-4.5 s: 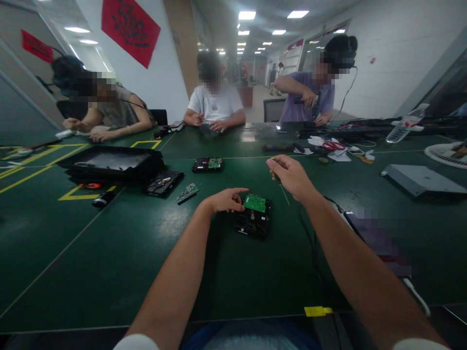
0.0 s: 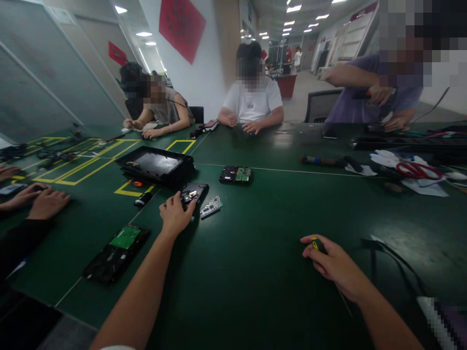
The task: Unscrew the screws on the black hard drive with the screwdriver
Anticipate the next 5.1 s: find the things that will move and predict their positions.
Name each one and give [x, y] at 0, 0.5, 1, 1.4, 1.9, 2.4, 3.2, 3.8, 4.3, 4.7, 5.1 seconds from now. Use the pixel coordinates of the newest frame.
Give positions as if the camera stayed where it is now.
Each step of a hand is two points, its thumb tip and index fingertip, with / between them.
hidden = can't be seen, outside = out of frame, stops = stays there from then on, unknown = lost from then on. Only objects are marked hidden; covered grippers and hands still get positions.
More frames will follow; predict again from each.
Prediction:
yellow and black screwdriver: [322, 250] [324, 255] [320, 254] [324, 257] hidden hidden hidden hidden [344, 260] [337, 268] [321, 273]
black hard drive: [193, 196] [197, 205] [212, 206] [241, 210] [268, 215] [248, 218] [265, 260] [273, 244] [275, 257] [274, 259] [271, 258]
green circuit board: [211, 207] [211, 207] [231, 207] [261, 213] [287, 223] [299, 230] [310, 240] [311, 245] [317, 235] [297, 242] [291, 253]
left hand: [193, 201]/[179, 193] [198, 211]/[184, 200] [215, 213]/[200, 201] [247, 218]/[231, 202] [274, 226]/[256, 205] [244, 230]/[236, 206] [260, 283]/[264, 236] [270, 263]/[268, 222] [268, 281]/[270, 232] [287, 280]/[285, 246] [283, 281]/[288, 252]
right hand: [306, 247]/[301, 241] [308, 254]/[303, 243] [306, 252]/[302, 236] [307, 247]/[303, 238] [302, 243]/[301, 225] [301, 243]/[306, 239] [310, 242]/[318, 230] [306, 248]/[322, 238] [328, 239]/[334, 238] [315, 253]/[316, 253] [302, 265]/[300, 241]

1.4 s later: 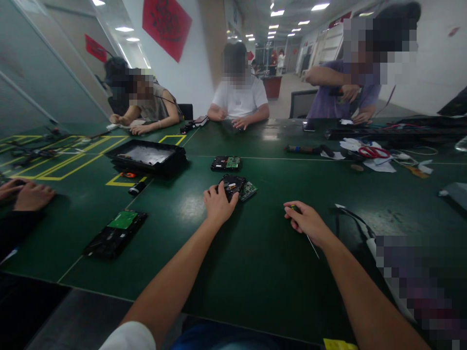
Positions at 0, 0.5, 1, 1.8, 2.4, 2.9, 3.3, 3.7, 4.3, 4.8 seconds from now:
yellow and black screwdriver: [299, 216] hidden hidden hidden hidden [312, 213] [304, 213] [293, 220] stops
black hard drive: [231, 188] [255, 190] [237, 194] [251, 221] [258, 210] [259, 217] stops
green circuit board: [249, 191] [271, 196] [281, 200] [290, 208] [291, 212] [294, 200] [277, 204] [273, 213] stops
left hand: [236, 193]/[222, 182] [259, 197]/[244, 182] [234, 202]/[227, 184] [248, 237]/[251, 202] [257, 223]/[254, 193] [255, 235]/[255, 199] [268, 228]/[267, 204] [266, 231]/[270, 209] [262, 229]/[266, 211] [258, 229]/[260, 213]
right hand: [286, 209]/[283, 205] [282, 207]/[282, 195] [281, 206]/[286, 206] [289, 207]/[296, 199] [285, 212]/[299, 204] [300, 198]/[306, 199] [288, 204]/[290, 207] [279, 215]/[279, 202] [278, 215]/[280, 210] [278, 215]/[280, 210]

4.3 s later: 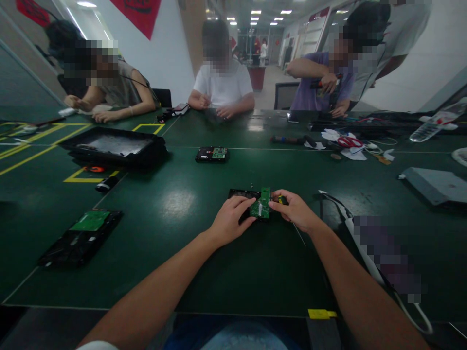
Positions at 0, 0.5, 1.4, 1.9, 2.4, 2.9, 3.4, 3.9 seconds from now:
left hand: [254, 217]/[258, 198] [250, 217]/[251, 201] [263, 243]/[268, 226] [261, 237]/[261, 213] [255, 226]/[251, 204] [257, 228]/[254, 209] [254, 217]/[248, 203] [248, 211]/[252, 203]
right hand: [270, 202]/[270, 197] [269, 202]/[271, 197] [269, 201]/[271, 197] [267, 204]/[270, 200] [268, 206]/[268, 195] [268, 205]/[268, 189] [273, 199]/[272, 192] [280, 213]/[271, 196]

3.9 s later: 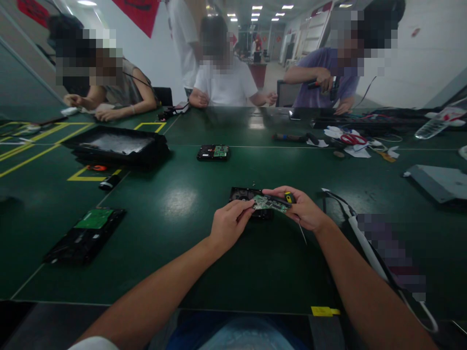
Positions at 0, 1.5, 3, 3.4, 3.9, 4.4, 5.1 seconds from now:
yellow and black screwdriver: [291, 200] [280, 201] stops
left hand: [250, 209]/[254, 201] [249, 219]/[238, 178] stops
right hand: [283, 211]/[274, 194] [269, 195]/[269, 193] [271, 198]/[273, 183] [270, 199]/[272, 182] [269, 202]/[272, 182] [270, 204]/[273, 184] [266, 200]/[275, 181]

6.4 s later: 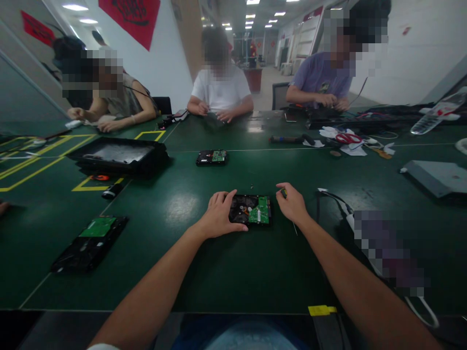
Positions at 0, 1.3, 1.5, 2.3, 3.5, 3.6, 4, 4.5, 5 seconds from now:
left hand: [246, 229]/[239, 190] [256, 184]/[256, 184] [253, 182]/[253, 182] [255, 183]/[257, 182] [253, 183]/[256, 184] [254, 184]/[258, 183] [256, 185]/[257, 186] [253, 181]/[254, 182] [256, 185]/[257, 183]

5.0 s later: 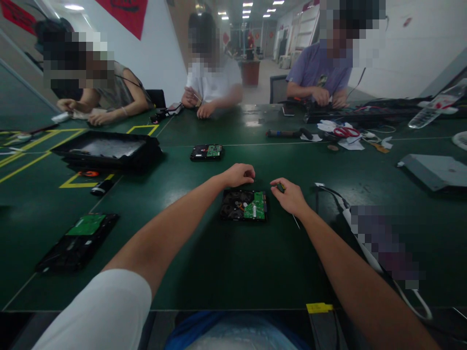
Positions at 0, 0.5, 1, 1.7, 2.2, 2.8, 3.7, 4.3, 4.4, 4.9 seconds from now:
yellow and black screwdriver: [282, 190] [282, 188] [282, 189] [287, 189] [284, 192] [278, 194] stops
black hard drive: [244, 206] [244, 206] [244, 206] [244, 206] [244, 206] [244, 206] [243, 210] [243, 209] [245, 212] [248, 221]
green circuit board: [255, 206] [255, 206] [255, 206] [255, 206] [255, 206] [254, 206] [253, 214] [257, 218] [256, 222] [244, 232]
left hand: [252, 179]/[253, 177] [247, 179]/[247, 179] [246, 180]/[247, 176] [272, 181]/[268, 177] [265, 185]/[268, 185] [254, 230]/[248, 191] [251, 234]/[248, 202] [251, 234]/[254, 216] [246, 236]/[253, 220] [228, 243]/[243, 226]
right hand: [273, 187]/[272, 184] [273, 187]/[272, 183] [273, 187]/[271, 184] [270, 184]/[271, 182] [269, 188]/[268, 187] [265, 190]/[265, 190] [267, 192]/[269, 193] [264, 202]/[266, 203] [265, 200]/[266, 201] [264, 196]/[267, 198]

